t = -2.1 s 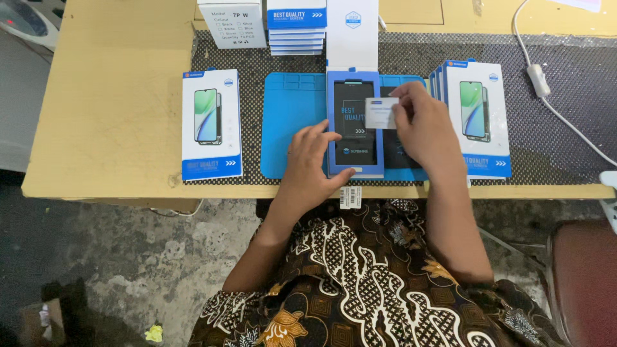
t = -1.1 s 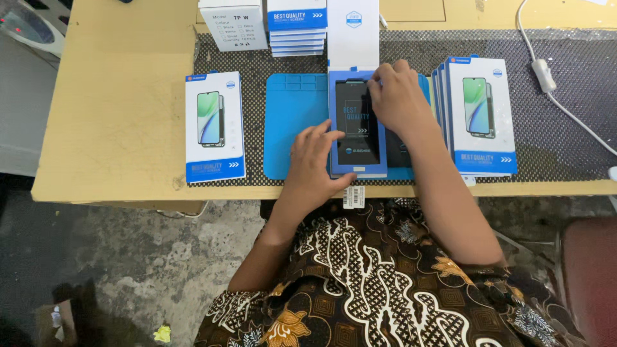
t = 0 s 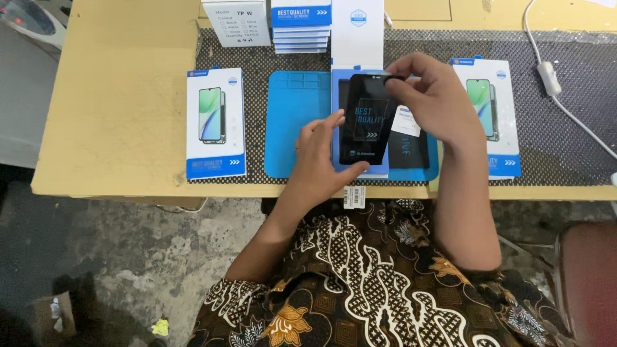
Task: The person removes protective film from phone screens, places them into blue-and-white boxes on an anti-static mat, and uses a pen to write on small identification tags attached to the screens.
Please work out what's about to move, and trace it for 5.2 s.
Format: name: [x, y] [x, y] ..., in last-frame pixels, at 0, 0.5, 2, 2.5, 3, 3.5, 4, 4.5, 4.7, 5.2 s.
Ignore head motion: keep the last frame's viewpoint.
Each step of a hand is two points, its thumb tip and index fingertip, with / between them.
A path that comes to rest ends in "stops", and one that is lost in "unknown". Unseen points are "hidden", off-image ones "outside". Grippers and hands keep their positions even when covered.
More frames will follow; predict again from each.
black phone screen with silver back: [368, 119] [425, 94] [350, 101] [364, 105] [366, 104] [365, 116] stops
clear printed protective film: [368, 119] [425, 96] [353, 149] [378, 141] [370, 150] [361, 162] stops
left hand: [366, 164]/[345, 112] [373, 173]/[358, 117] [352, 158]/[353, 146] [344, 164]/[347, 139] [328, 157]/[325, 131] [313, 143]/[307, 128] stops
right hand: [391, 81]/[388, 81] [486, 52]/[492, 39] [385, 177]/[386, 175] [437, 128]/[435, 132] [432, 145]/[432, 145] [419, 163]/[414, 167] [421, 165]/[415, 167] [421, 170]/[416, 171] [421, 172]/[415, 171] [424, 168]/[420, 168]

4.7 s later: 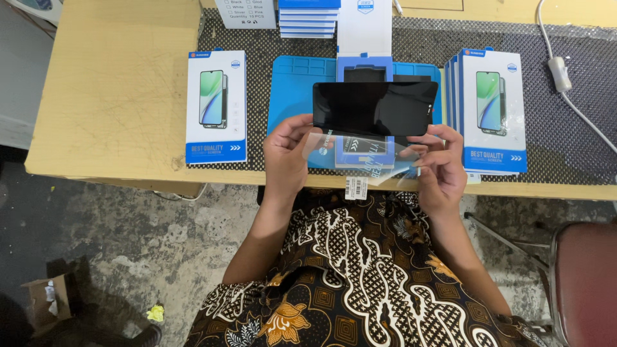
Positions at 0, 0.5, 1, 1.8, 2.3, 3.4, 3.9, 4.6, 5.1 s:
black phone screen with silver back: [373, 109] [372, 109] [371, 110] [371, 108] [371, 111] [373, 151] [370, 161] [379, 161] [389, 143]
clear printed protective film: [362, 157] [363, 155] [363, 154] [371, 143] [373, 115] [373, 151] [371, 161] [380, 162] [391, 140]
left hand: [320, 132]/[315, 117] [315, 131]/[312, 117] [316, 132]/[312, 119] [318, 132]/[314, 118] [317, 133]/[314, 119] [320, 156]/[334, 123] [318, 134]/[332, 135] [320, 133]/[332, 141] [335, 117]/[344, 124]
right hand: [424, 166]/[418, 165] [427, 162]/[423, 162] [427, 160]/[423, 161] [425, 153]/[420, 155] [430, 151]/[432, 147] [424, 166]/[428, 159] [423, 168]/[424, 169] [439, 154]/[439, 156] [461, 130]/[463, 133]

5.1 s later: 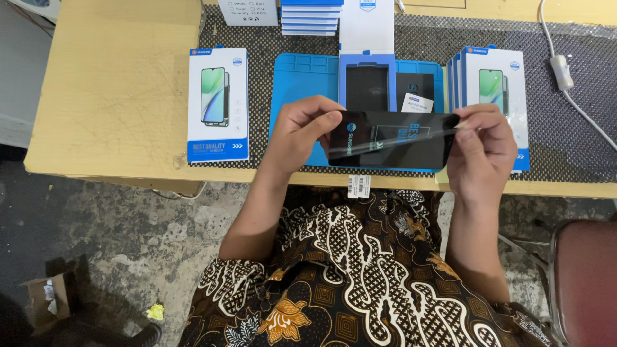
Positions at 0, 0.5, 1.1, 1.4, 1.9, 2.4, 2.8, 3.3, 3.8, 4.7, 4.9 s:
black phone screen with silver back: [391, 140] [397, 130] [399, 134] [396, 147] [392, 146] [388, 93] [381, 92] [380, 93] [388, 111] [393, 109] [393, 110]
clear printed protective film: [393, 137] [399, 116] [403, 122] [405, 129] [394, 146] [388, 93] [381, 92] [380, 93] [388, 111] [393, 109] [393, 110]
left hand: [337, 113]/[346, 120] [336, 104]/[345, 108] [334, 109]/[343, 107] [342, 120]/[349, 121] [337, 115]/[347, 117] [334, 121]/[337, 110] [342, 140]/[336, 130] [344, 142]/[337, 129] [364, 154]/[366, 121] [361, 150]/[354, 105] [377, 164]/[371, 115]
right hand: [464, 127]/[466, 130] [478, 114]/[482, 112] [482, 118]/[488, 117] [485, 119]/[489, 119] [476, 159]/[467, 162] [414, 175]/[409, 151] [353, 180]/[343, 127] [433, 111]/[444, 69] [387, 138]/[390, 118] [398, 131]/[396, 122] [399, 134]/[392, 124]

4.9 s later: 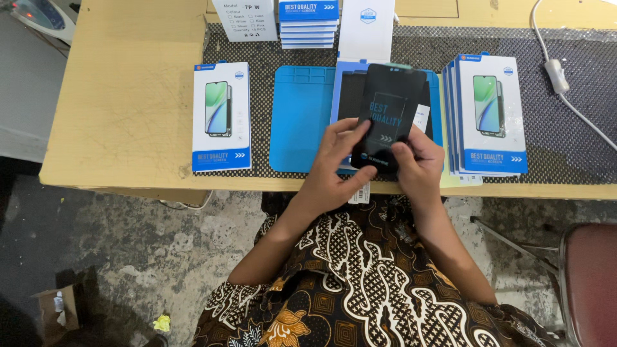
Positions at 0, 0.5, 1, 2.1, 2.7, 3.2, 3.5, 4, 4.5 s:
black phone screen with silver back: [389, 118] [364, 111] [362, 119] [353, 112] [343, 108] stops
left hand: [374, 171]/[367, 123] [360, 152]/[368, 106] [353, 157]/[359, 121] [346, 149]/[352, 112] [345, 143]/[343, 108] [343, 145]/[340, 105] [344, 147]/[337, 107] [359, 143]/[339, 105] [345, 165]/[349, 113]
right hand: [396, 141]/[388, 131] [379, 154]/[375, 129] [383, 147]/[376, 134] [357, 132]/[360, 132] [344, 135]/[345, 137] [340, 136]/[341, 139] [341, 140]/[344, 142] [335, 146]/[337, 147] [345, 150]/[349, 142]

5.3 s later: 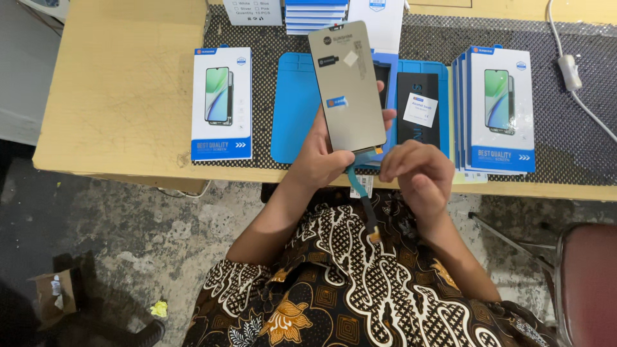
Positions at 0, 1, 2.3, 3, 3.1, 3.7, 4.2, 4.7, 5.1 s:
black phone screen with silver back: [348, 88] [369, 78] [367, 78] [365, 77] [364, 77] [347, 72] [337, 68] [342, 68] [371, 84]
left hand: [358, 158]/[356, 82] [367, 143]/[365, 68] [357, 133]/[361, 65] [355, 132]/[358, 64] [354, 131]/[357, 62] [345, 128]/[340, 60] [336, 124]/[330, 60] [343, 124]/[331, 57] [361, 156]/[364, 73]
right hand: [416, 178]/[400, 175] [376, 146]/[372, 170] [362, 150]/[371, 168] [381, 144]/[371, 172] [375, 143]/[367, 173] [353, 162]/[357, 169] [359, 194]/[356, 173] [371, 210]/[368, 202] [369, 185]/[379, 159]

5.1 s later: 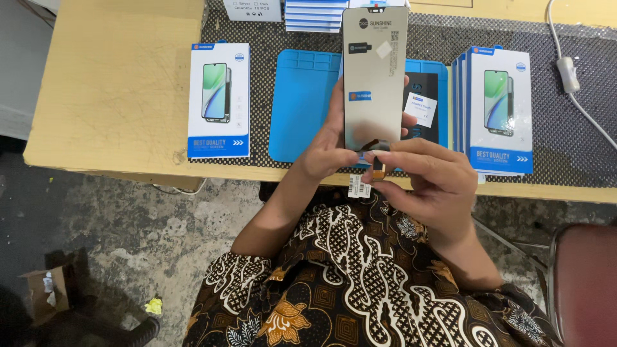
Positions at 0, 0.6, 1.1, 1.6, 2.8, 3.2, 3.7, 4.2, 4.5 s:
black phone screen with silver back: [374, 79] [375, 80] [376, 81] [380, 84] [394, 88] [386, 88] [383, 81] [386, 83] [376, 78]
left hand: [362, 152]/[366, 68] [376, 158]/[365, 70] [381, 156]/[366, 69] [384, 160]/[369, 75] [391, 150]/[377, 77] [382, 136]/[376, 67] [383, 137]/[371, 73] [381, 145]/[360, 77] [368, 127]/[357, 70]
right hand: [370, 182]/[381, 155] [380, 170]/[390, 157] [380, 176]/[391, 158] [396, 179]/[393, 164] [397, 110]/[395, 115] [379, 99]/[392, 108] [384, 98]/[397, 108] [374, 97]/[421, 27] [392, 88]/[409, 44]

